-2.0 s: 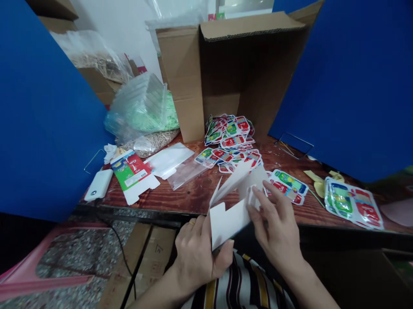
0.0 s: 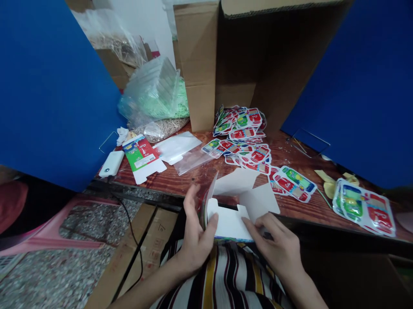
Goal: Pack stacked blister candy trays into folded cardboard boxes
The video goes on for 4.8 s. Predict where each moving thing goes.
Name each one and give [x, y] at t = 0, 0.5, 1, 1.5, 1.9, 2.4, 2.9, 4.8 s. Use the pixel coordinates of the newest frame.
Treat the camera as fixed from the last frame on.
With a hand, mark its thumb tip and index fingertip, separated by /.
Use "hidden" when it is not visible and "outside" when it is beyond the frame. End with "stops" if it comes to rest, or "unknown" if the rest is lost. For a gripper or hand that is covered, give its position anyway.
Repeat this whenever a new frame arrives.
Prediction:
red and green cardboard display box: [234, 210] [219, 204] [195, 198] [195, 206] [196, 204] [195, 206] [197, 208] hidden
left hand: [213, 216]/[200, 190] [193, 212]/[193, 186] [170, 214]/[166, 193] [183, 216]/[179, 194] [177, 203]/[179, 192] [176, 204]/[178, 194] [170, 203]/[165, 197] [133, 175]/[151, 174]
right hand: [250, 221]/[257, 231] [234, 212]/[232, 218] [215, 204]/[203, 204] [203, 200]/[201, 183] [196, 196]/[195, 186] [194, 195]/[193, 175] [188, 199]/[188, 186] unknown

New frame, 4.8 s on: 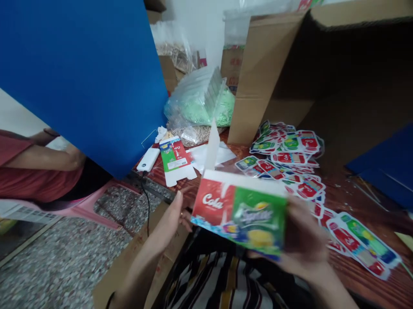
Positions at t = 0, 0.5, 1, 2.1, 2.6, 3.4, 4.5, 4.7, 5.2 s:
red and green cardboard display box: hidden [209, 169] hidden [205, 148] stops
stack of red and green candy packs: hidden hidden hidden hidden [265, 191] [257, 205] [251, 208] stops
left hand: [179, 189]/[191, 187] [198, 157]/[195, 157] unknown

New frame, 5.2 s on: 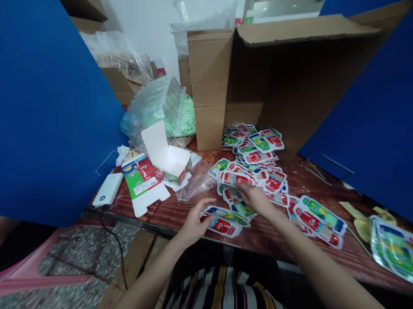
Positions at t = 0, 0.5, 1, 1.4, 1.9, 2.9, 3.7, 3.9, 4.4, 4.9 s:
stack of red and green candy packs: [223, 221] [225, 213] [223, 220] [208, 211] [206, 211] [213, 217] [221, 214] [221, 215] [223, 220] [223, 219]
left hand: [214, 216]/[214, 201] [212, 215]/[216, 213] [212, 215]/[208, 208] [199, 212]/[194, 207] [199, 211]/[192, 202] [200, 218]/[202, 209] [208, 218]/[212, 209] [208, 217]/[212, 209] stops
right hand: [240, 190]/[235, 185] [241, 205]/[232, 199] [243, 199]/[237, 194] [245, 223]/[235, 199] [249, 217]/[242, 204] [245, 207]/[241, 192] [240, 212]/[230, 196] [237, 213]/[225, 200] [235, 214]/[224, 199] [235, 216]/[226, 195]

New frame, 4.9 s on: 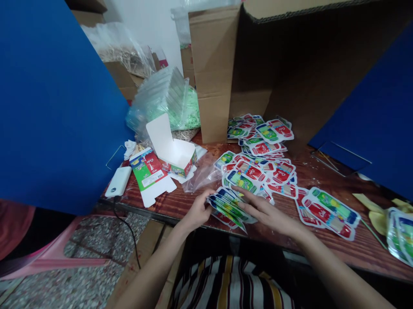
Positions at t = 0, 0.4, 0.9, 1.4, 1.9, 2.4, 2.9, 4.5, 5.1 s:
stack of red and green candy packs: [229, 209] [228, 209] [228, 211] [228, 209] [228, 208] [225, 206] [225, 207] [221, 205] [217, 207]
left hand: [213, 205]/[219, 196] [214, 205]/[218, 198] [213, 207]/[217, 198] [214, 205]/[218, 197] [215, 205]/[219, 197] [214, 205]/[218, 196] [213, 206]/[218, 198] [217, 203]/[220, 199] [212, 205]/[213, 206]
right hand: [241, 206]/[232, 186] [230, 231]/[233, 189] [235, 209]/[233, 189] [232, 205]/[227, 193] [230, 209]/[228, 191] [224, 226]/[230, 188] [222, 224]/[231, 188] [223, 217]/[215, 201] [214, 219]/[212, 213]

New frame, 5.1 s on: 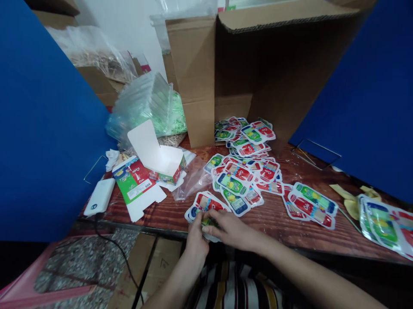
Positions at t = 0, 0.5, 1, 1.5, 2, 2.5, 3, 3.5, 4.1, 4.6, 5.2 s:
stack of red and green candy packs: [208, 215] [208, 219] [208, 219] [205, 223] stops
red and green candy pack: [236, 179] [241, 176] [253, 172] [252, 183] hidden hidden hidden hidden hidden hidden hidden
red and green candy pack: [243, 199] [243, 199] [243, 199] [243, 199] [243, 199] [236, 193] [241, 158] hidden hidden hidden hidden
red and green candy pack: hidden hidden hidden hidden hidden hidden hidden [230, 168] [218, 180] [226, 170] [220, 165]
left hand: [204, 212]/[205, 213] [204, 216]/[202, 214] [204, 218]/[203, 214] [199, 220]/[199, 216] stops
right hand: [206, 228]/[204, 221] [236, 188]/[231, 177] [258, 178]/[253, 172] [257, 191]/[252, 198] [258, 206]/[254, 213] [229, 202]/[226, 205] [240, 166]/[241, 165] [237, 174]/[229, 172] [224, 177]/[221, 177] [236, 173]/[226, 171] [233, 165]/[223, 163]

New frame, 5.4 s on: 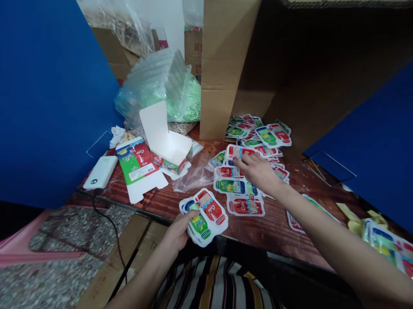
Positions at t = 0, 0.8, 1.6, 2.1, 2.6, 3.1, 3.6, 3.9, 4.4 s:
stack of red and green candy packs: [205, 217] [205, 217] [205, 217] [207, 216] [219, 208] [214, 212] [197, 203] [201, 204] [202, 205]
red and green candy pack: [240, 158] [223, 164] [227, 182] [241, 182] [225, 206] hidden hidden hidden hidden
left hand: [200, 212]/[200, 209] [200, 213]/[201, 208] [200, 212]/[200, 209] [203, 211]/[202, 207] [226, 209]/[222, 196] [227, 220]/[218, 201] [198, 204]/[195, 198] [203, 205]/[199, 198] [203, 205]/[199, 198]
right hand: [245, 167]/[235, 164] [230, 174]/[232, 168] [239, 188]/[242, 191] [253, 182]/[258, 186] [230, 201]/[234, 204] [215, 194]/[214, 195] [248, 202]/[239, 182] [247, 205]/[238, 183] [247, 206]/[243, 185]

